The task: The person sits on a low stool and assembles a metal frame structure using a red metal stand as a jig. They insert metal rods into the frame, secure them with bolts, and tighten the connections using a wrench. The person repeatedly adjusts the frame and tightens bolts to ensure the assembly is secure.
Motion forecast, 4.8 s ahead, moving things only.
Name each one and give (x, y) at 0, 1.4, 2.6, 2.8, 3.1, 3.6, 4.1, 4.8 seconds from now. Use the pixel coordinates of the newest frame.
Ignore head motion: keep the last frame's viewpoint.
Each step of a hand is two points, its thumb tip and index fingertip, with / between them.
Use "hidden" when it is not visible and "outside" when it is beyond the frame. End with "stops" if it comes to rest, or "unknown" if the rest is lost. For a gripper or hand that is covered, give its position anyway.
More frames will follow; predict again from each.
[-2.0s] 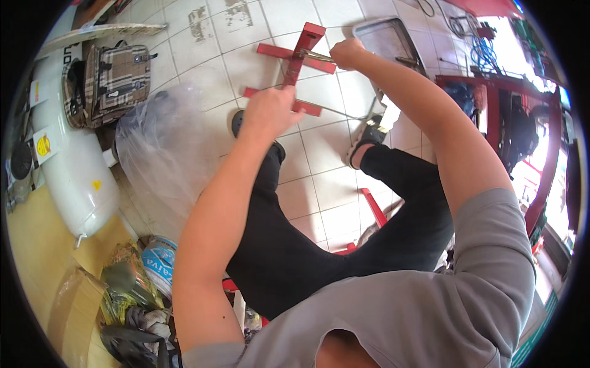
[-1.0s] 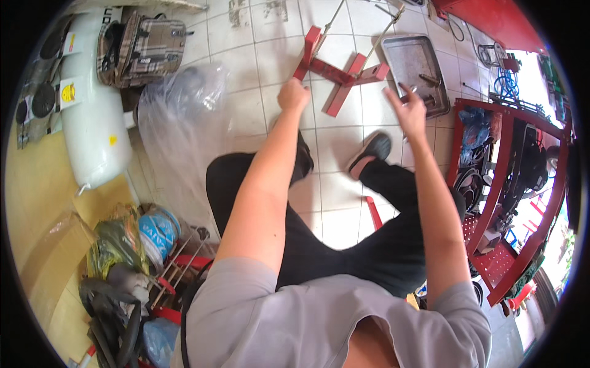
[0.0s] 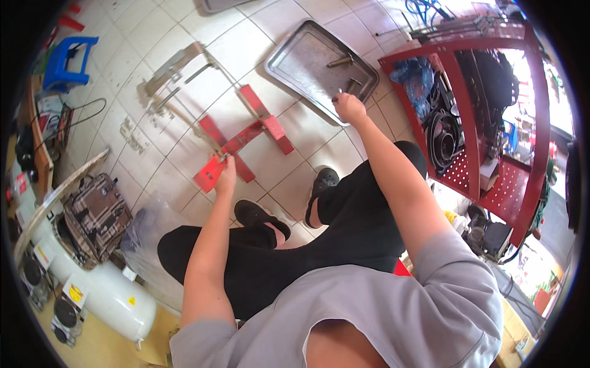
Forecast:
silver wrench: (339, 98) (316, 150) (249, 158) (251, 154) (254, 153) (246, 151) (248, 147) (237, 148)
left hand: (229, 154)/(224, 153) (312, 224)/(304, 211) (310, 233)/(300, 221) (310, 232)/(300, 220) (311, 231)/(301, 220) (310, 230)/(301, 220) (308, 226)/(298, 216) (307, 224)/(297, 215)
right hand: (335, 105)/(336, 101) (310, 156)/(310, 151) (230, 154)/(231, 154) (229, 151)/(233, 153) (232, 145)/(232, 147) (244, 157)/(239, 153) (245, 149)/(239, 138) (230, 151)/(233, 151)

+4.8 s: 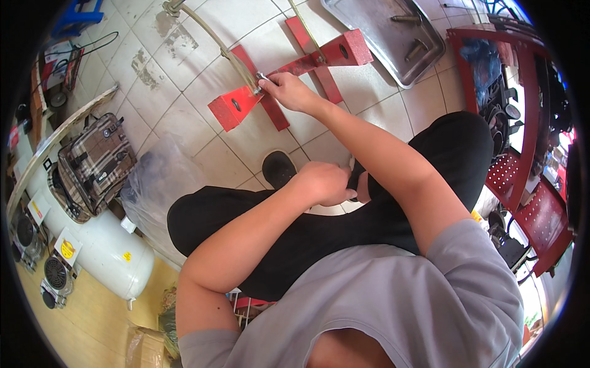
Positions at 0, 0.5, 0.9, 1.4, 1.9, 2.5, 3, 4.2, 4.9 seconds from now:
silver wrench: (274, 86) (271, 84) (271, 83) (274, 84) (271, 82) (272, 82) (278, 97) (272, 96) (289, 86)
right hand: (265, 88)/(268, 88) (262, 86)/(264, 83) (262, 85)/(264, 83) (266, 84)/(268, 81) (264, 82)/(268, 83) (263, 81)/(267, 86) (280, 98)/(279, 87) (258, 91)/(258, 96) (283, 107)/(289, 90)

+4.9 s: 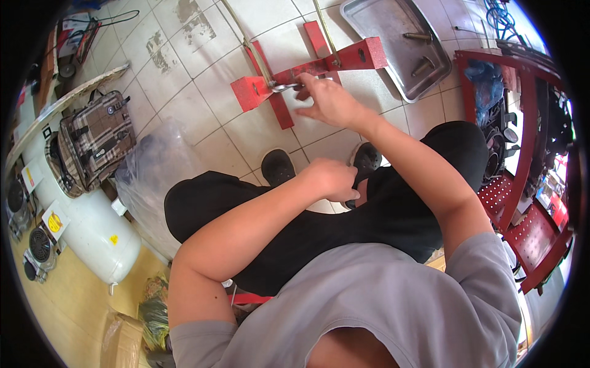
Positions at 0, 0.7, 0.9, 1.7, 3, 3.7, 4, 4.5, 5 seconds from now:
silver wrench: (301, 85) (294, 93) (294, 95) (287, 99) (271, 66) (265, 61) (273, 69) (271, 76) (288, 63)
right hand: (293, 104)/(300, 89) (298, 98)/(289, 86) (299, 101)/(290, 89) (290, 108)/(282, 94) (266, 54)/(275, 68) (261, 56)/(273, 61) (277, 67)/(277, 75) (272, 68)/(272, 73) (289, 54)/(295, 51)

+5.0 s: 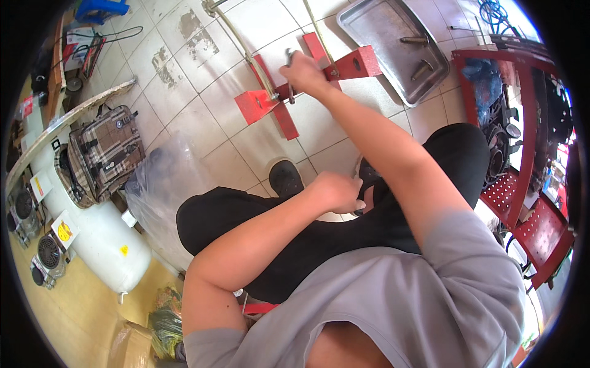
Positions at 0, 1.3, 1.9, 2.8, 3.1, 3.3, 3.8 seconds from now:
silver wrench: (289, 75) (304, 109) (286, 104) (279, 110) (270, 116) (277, 111) (277, 110)
left hand: (359, 205)/(351, 188) (361, 209)/(350, 194) (359, 212)/(348, 196) (358, 209)/(347, 196) outside unknown
right hand: (290, 66)/(296, 63) (311, 124)/(312, 129) (289, 109)/(292, 113) (280, 124)/(288, 124) (278, 140)/(284, 146) (276, 138)/(285, 142) (285, 126)/(287, 114)

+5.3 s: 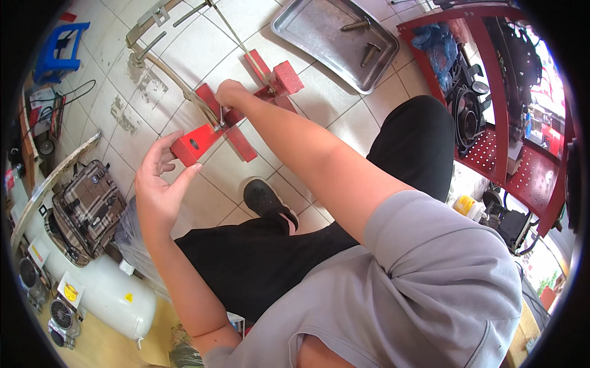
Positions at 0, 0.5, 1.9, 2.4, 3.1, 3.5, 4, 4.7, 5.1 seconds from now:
red metal stand with rod frame: (247, 105) (243, 108) (261, 105) (263, 105) (259, 107) stops
silver wrench: (222, 110) (233, 111) (323, 74) (320, 89) (236, 2) outside (322, 42) (258, 30) outside
left hand: (196, 165)/(179, 133) (204, 160)/(187, 127) (225, 153)/(211, 130) (173, 83)/(201, 90) (131, 51)/(149, 43) (125, 50)/(135, 51) (148, 141)/(175, 117) (180, 63)/(197, 68) (123, 59)/(148, 40)
right hand: (223, 100)/(224, 102) (229, 98)/(235, 103) (306, 78)/(306, 54) (314, 89)/(309, 61) (217, 12)/(234, 10) (245, 1)/outside (289, 40)/(290, 49) (248, 33)/(261, 37) (246, 3)/outside

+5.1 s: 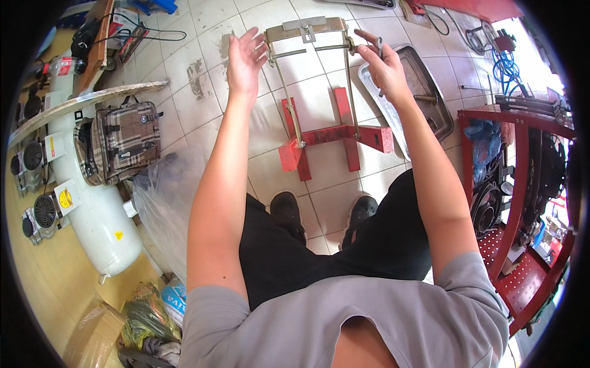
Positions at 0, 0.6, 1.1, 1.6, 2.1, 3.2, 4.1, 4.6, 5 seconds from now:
red metal stand with rod frame: (327, 134) (331, 136) (312, 168) stops
silver wrench: (380, 57) (361, 47) (422, 125) (397, 158) (372, 188) hidden (433, 359) (327, 293) (367, 248)
left hand: (237, 38)/(260, 33) (286, 41)/(280, 32) (298, 170)/(281, 151) (325, 255)/(320, 231) (294, 278)/(295, 268) (327, 367)/(327, 363) outside (316, 295)/(309, 286) (332, 265)/(328, 255)
right hand: (356, 51)/(355, 40) (349, 54)/(351, 46) (402, 121)/(403, 120) (381, 137)/(391, 128) (360, 196)/(369, 180) (548, 287)/(550, 278) (422, 363)/(433, 359) (325, 298)/(330, 293) (338, 272)/(342, 263)

